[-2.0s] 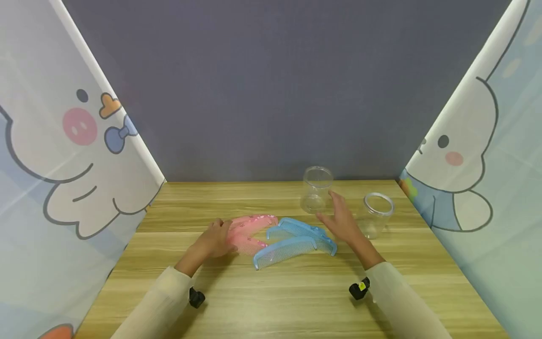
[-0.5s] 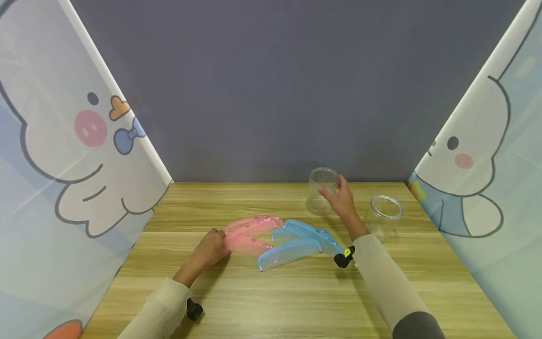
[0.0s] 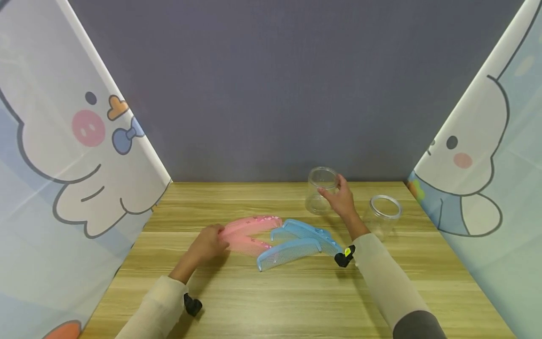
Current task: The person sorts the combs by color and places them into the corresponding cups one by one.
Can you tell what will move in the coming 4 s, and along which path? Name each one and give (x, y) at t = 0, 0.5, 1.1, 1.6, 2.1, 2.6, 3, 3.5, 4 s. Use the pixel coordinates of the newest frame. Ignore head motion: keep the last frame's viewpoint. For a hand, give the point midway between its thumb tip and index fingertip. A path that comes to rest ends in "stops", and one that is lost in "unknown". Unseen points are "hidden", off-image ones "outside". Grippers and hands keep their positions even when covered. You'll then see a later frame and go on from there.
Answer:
pink comb: (250, 227) (249, 226) (248, 222) (252, 214) (264, 205) (275, 195) (284, 188) (293, 183) (302, 179)
left hand: (222, 241) (224, 235) (225, 230) (231, 225) (242, 217) (253, 206) (262, 197) (272, 189) (283, 182)

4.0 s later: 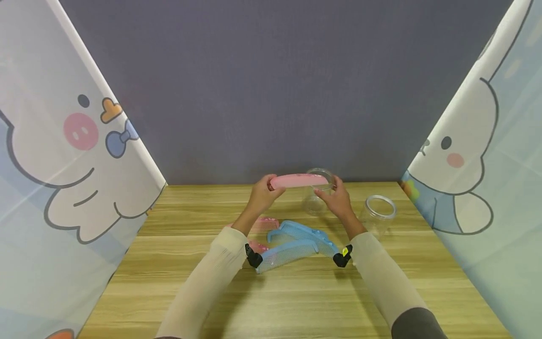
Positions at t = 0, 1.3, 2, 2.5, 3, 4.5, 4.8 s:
pink comb: (298, 181) (316, 190) stops
pink comb: (263, 224) (263, 224) (263, 224) (263, 224) (251, 225) (250, 222) (249, 218)
left hand: (280, 183) (267, 204) (240, 217) (232, 228) (231, 234) (230, 227) (228, 226)

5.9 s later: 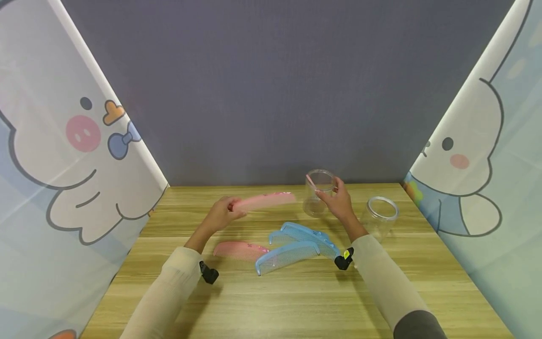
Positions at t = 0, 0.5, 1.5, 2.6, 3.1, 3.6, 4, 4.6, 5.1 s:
pink comb: (263, 202) (271, 191) (290, 180) (322, 186) stops
left hand: (241, 209) (249, 200) (269, 186) (285, 169) (279, 184) (268, 196) (257, 209) (239, 227) (229, 247)

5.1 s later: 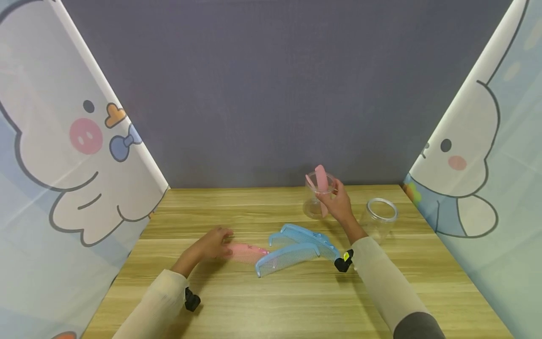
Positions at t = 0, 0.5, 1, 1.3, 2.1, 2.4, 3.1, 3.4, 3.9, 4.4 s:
pink comb: (242, 252) (239, 252) (239, 253) (240, 251) (245, 245) (246, 244) (254, 227) (261, 219) (269, 208) (279, 197)
left hand: (229, 248) (224, 257) (223, 258) (223, 257) (222, 247) (222, 246) (230, 229) (237, 222) (245, 210) (257, 197)

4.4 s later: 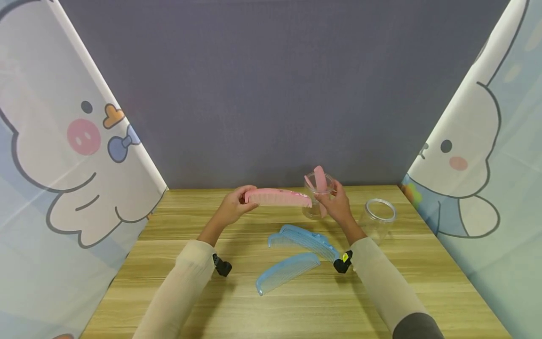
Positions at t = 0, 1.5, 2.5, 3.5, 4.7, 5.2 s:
pink comb: (278, 198) (299, 179) (317, 189) stops
left hand: (256, 198) (281, 178) (298, 175) (272, 220) (262, 279) (263, 286)
right hand: (326, 188) (326, 187) (325, 188) (333, 183) (387, 193) (390, 208)

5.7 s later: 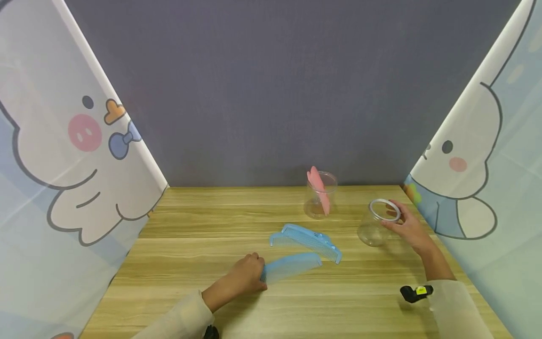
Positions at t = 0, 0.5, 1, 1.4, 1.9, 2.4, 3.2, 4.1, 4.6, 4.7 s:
blue comb: (290, 266) (288, 264) (290, 264) (293, 261) (296, 254) (302, 243) (321, 215) (342, 196) (347, 197) (349, 197)
left hand: (262, 286) (259, 276) (266, 275) (269, 268) (272, 253) (278, 241) (295, 210) (317, 190) (325, 193) (328, 193)

